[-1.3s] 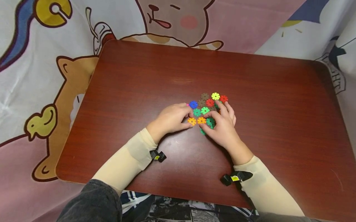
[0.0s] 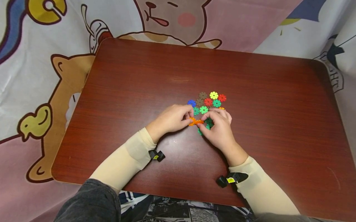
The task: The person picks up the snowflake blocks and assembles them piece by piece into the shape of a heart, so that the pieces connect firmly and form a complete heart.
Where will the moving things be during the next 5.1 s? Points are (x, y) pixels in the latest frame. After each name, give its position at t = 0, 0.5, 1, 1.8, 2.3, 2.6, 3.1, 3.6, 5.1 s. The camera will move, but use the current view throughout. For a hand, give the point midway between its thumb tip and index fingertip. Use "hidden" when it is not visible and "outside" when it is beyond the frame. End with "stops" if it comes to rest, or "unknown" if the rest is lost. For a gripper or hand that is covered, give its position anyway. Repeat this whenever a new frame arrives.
orange snowflake block: (192, 121) (191, 119) (191, 119) (192, 118) (192, 120) (192, 119) (192, 119) (190, 118) (187, 114)
orange snowflake block: (199, 122) (200, 119) (199, 120) (200, 119) (200, 120) (199, 120) (199, 119) (198, 119) (195, 114)
left hand: (195, 119) (195, 115) (195, 116) (195, 115) (195, 116) (195, 116) (197, 115) (203, 120) (198, 115)

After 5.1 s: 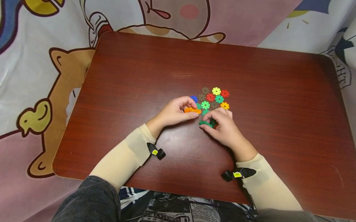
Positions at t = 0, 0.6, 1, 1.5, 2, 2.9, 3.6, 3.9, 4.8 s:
orange snowflake block: (189, 110) (190, 114) (190, 114) (190, 116) (191, 116) (190, 117) (190, 117) (191, 118) (188, 116)
orange snowflake block: (197, 111) (199, 115) (199, 116) (198, 118) (199, 118) (199, 120) (199, 120) (198, 121) (196, 116)
green snowflake block: (204, 123) (207, 115) (207, 115) (205, 118) (208, 116) (204, 118) stops
left hand: (200, 112) (202, 117) (202, 118) (203, 120) (202, 120) (203, 122) (202, 121) (202, 122) (205, 116)
right hand: (207, 124) (211, 116) (210, 116) (209, 118) (210, 116) (208, 119) (208, 119) (208, 120) (212, 121)

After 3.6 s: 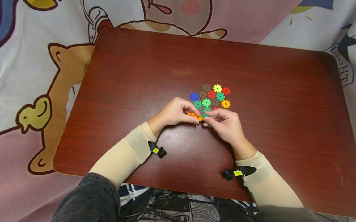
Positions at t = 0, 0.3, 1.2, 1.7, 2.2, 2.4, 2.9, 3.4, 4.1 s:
orange snowflake block: (200, 118) (199, 119) (197, 114) (195, 112) (195, 112) (195, 112) (195, 112) (193, 115) (192, 116)
green snowflake block: (210, 123) (210, 123) (210, 123) (210, 119) (211, 117) (211, 117) (212, 116) (210, 111) (204, 115)
right hand: (209, 117) (209, 118) (213, 119) (213, 120) (214, 118) (214, 118) (214, 116) (215, 111) (210, 116)

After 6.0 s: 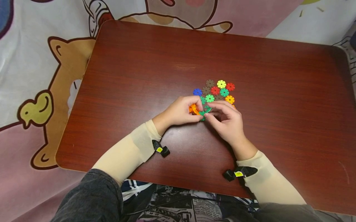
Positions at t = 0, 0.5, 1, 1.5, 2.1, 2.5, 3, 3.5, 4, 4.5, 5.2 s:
orange snowflake block: (192, 109) (193, 108) (193, 108) (192, 108) (191, 107) (190, 107) (190, 102) (192, 104) (192, 106) stops

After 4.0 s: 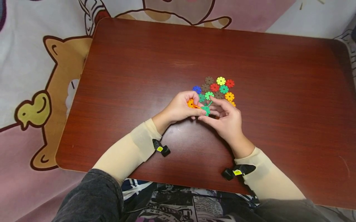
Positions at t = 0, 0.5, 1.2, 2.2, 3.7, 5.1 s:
orange snowflake block: (191, 104) (191, 105) (191, 106) (189, 106) (191, 108) (193, 111)
green snowflake block: (205, 111) (205, 112) (204, 114) (203, 114) (202, 118) (202, 121)
green snowflake block: (210, 104) (209, 107) (205, 107) (204, 105) (206, 109) (206, 112)
green snowflake block: hidden hidden hidden (209, 108) (214, 103) (208, 105)
left hand: (204, 110) (204, 110) (210, 108) (210, 107) (211, 111) (211, 112)
right hand: (209, 109) (209, 111) (205, 110) (213, 107) (221, 102) (214, 106)

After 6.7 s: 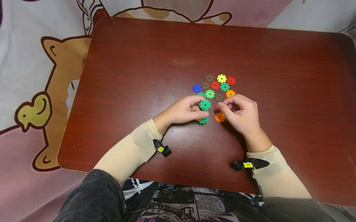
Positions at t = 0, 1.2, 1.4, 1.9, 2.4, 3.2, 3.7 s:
orange snowflake block: (220, 117) (222, 114) (219, 112) (217, 104) (212, 106) (211, 108) (209, 108)
left hand: (213, 112) (211, 110) (212, 110) (209, 105) (206, 106) stops
right hand: (224, 106) (224, 115) (222, 112) (220, 105) (219, 107) (217, 111) (217, 111)

